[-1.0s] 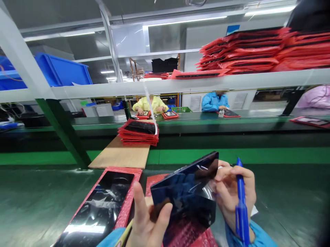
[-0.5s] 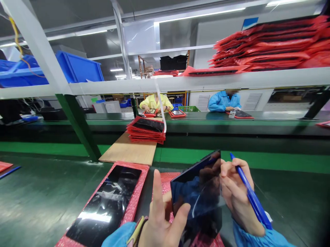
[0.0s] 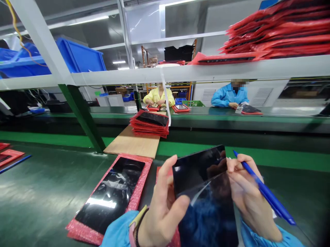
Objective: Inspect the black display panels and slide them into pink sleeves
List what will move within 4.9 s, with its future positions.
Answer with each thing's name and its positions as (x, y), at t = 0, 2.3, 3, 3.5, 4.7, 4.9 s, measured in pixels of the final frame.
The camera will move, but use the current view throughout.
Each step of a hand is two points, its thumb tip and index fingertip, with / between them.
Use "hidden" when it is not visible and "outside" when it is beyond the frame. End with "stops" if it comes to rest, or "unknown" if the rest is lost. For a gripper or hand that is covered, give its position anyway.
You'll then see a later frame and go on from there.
black display panel: (205, 206) (183, 219) (178, 213) hidden (111, 193) (111, 193)
pink bubble sleeve: (174, 237) (174, 237) (174, 237) hidden (110, 197) (110, 197)
blue pen: (264, 189) (207, 182) (215, 176) (223, 179) (233, 242) (230, 245)
left hand: (184, 195)/(175, 158) (158, 184)/(151, 173) (162, 195)/(152, 199) unknown
right hand: (226, 168)/(239, 160) (193, 179)/(198, 175) (208, 168)/(208, 167) (215, 169)/(214, 168) (202, 231)/outside (202, 233)/outside

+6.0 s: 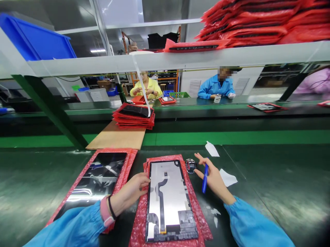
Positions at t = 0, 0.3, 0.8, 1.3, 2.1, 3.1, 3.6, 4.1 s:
black display panel: (169, 199) (171, 199) (171, 183) (164, 166) (152, 156) (176, 152) (177, 152) (173, 151)
blue pen: (205, 178) (205, 215) (235, 205) (233, 179) (212, 167) (217, 153) (219, 169) (220, 171)
left hand: (153, 181)/(150, 174) (152, 176)/(150, 175) (162, 165)/(158, 153) (150, 146)/(147, 132) (135, 135)/(133, 123) (157, 156)/(175, 147) (156, 166)/(163, 166) (132, 135)/(132, 135)
right hand: (194, 171)/(200, 168) (192, 198)/(196, 199) (205, 180)/(202, 174) (188, 161)/(182, 159) (177, 156)/(175, 142) (203, 142)/(182, 143) (206, 164)/(182, 153) (197, 156)/(177, 151)

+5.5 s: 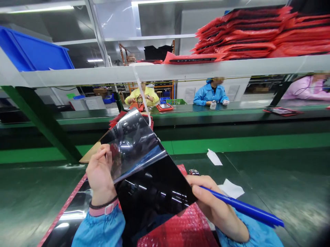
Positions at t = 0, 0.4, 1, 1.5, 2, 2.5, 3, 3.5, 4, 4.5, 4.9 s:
black display panel: (144, 175) (153, 185) (153, 185) (150, 184) (152, 188) (178, 190) (192, 187) (187, 190) (182, 194) (181, 196) (179, 195)
blue pen: (241, 206) (229, 206) (201, 213) (193, 209) (227, 217) (251, 207) (233, 179) (231, 175) (227, 163) (238, 170) (231, 166)
left hand: (106, 150)/(105, 151) (115, 153)/(119, 157) (113, 162)/(117, 168) (111, 169)/(118, 175) (122, 185)/(126, 189) (146, 193)/(113, 175) (172, 213)/(137, 174) (169, 201)/(159, 169) (141, 165)/(148, 146) (146, 156)/(146, 143) (146, 156)/(146, 142)
right hand: (191, 187)/(182, 190) (182, 180)/(172, 189) (167, 213)/(166, 167) (170, 206)/(189, 184) (188, 202)/(198, 218) (219, 184)/(239, 194) (210, 159)/(220, 155) (204, 156)/(212, 152) (201, 153)/(208, 151) (204, 157)/(212, 150) (201, 155)/(207, 146)

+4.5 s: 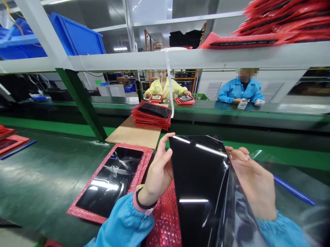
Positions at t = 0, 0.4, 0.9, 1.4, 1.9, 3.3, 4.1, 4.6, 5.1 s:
black display panel: (206, 196) (203, 194) (204, 194) (201, 198) (180, 208) (172, 213) (109, 176) stops
pink bubble sleeve: (166, 220) (166, 220) (166, 220) (166, 220) (166, 220) (174, 218) (108, 181) stops
blue pen: (286, 187) (276, 179) (276, 193) (251, 193) (230, 181) (226, 240) (236, 231) (220, 227) (223, 221)
left hand: (172, 148)/(173, 134) (173, 148)/(173, 133) (165, 151)/(173, 140) (172, 158)/(167, 148) (167, 168)/(164, 162) (167, 191)/(164, 181) (109, 163)/(110, 153) (165, 203)/(167, 194) (168, 189)/(164, 183)
right hand: (237, 161)/(248, 156) (233, 158)/(240, 150) (229, 162)/(246, 155) (223, 163)/(234, 157) (217, 170)/(214, 167) (207, 220)/(201, 220) (214, 203)/(202, 201) (194, 215)/(204, 229) (195, 211)/(205, 223)

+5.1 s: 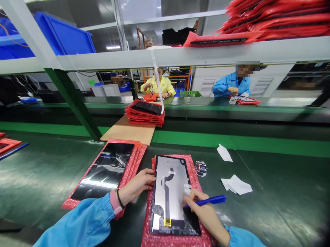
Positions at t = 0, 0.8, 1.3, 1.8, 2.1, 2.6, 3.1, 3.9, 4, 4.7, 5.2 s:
black display panel: (173, 193) (179, 167) (174, 157) (173, 158) (173, 159) (166, 141) (184, 150) (191, 151) (185, 147) (167, 143) (157, 153)
blue pen: (208, 201) (258, 185) (241, 167) (238, 169) (238, 173) (230, 161) (232, 166) (244, 183) (235, 182) (225, 183) (239, 192)
left hand: (159, 178)/(156, 173) (164, 144)/(158, 127) (151, 132)/(151, 123) (157, 135)/(156, 126) (158, 136)/(156, 127) (158, 138)/(159, 134) (184, 173)/(194, 163) (150, 131)/(151, 133) (142, 130)/(144, 130) (130, 127)/(130, 127) (124, 127)/(125, 128)
right hand: (183, 195)/(193, 205) (221, 155)/(209, 152) (207, 151)/(203, 143) (205, 163)/(201, 142) (204, 160)/(203, 146) (206, 147)/(207, 132) (213, 154)/(198, 146) (226, 170)/(206, 156) (213, 168)/(203, 150) (189, 168)/(183, 157) (200, 171)/(184, 162)

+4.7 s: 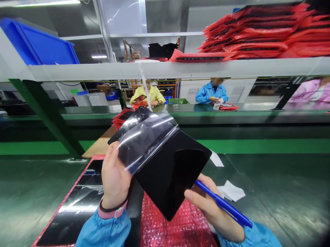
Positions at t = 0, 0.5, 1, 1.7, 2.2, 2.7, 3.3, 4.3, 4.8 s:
black display panel: (160, 159) (150, 172) (160, 186) (164, 186) (169, 185) (189, 194) (193, 191) (185, 199) (180, 197)
blue pen: (223, 203) (239, 214) (232, 207) (205, 203) (233, 213) (256, 197) (232, 172) (231, 166) hidden
left hand: (118, 144)/(118, 144) (110, 144)/(112, 145) (122, 149)/(127, 155) (120, 159)/(132, 166) (140, 173)/(144, 181) unknown
right hand: (185, 189)/(178, 174) (197, 192)/(179, 181) (193, 189)/(182, 195) (178, 205)/(201, 161) (204, 192)/(214, 196) (220, 173)/(246, 172) (206, 161)/(218, 151) (206, 158)/(211, 149) unknown

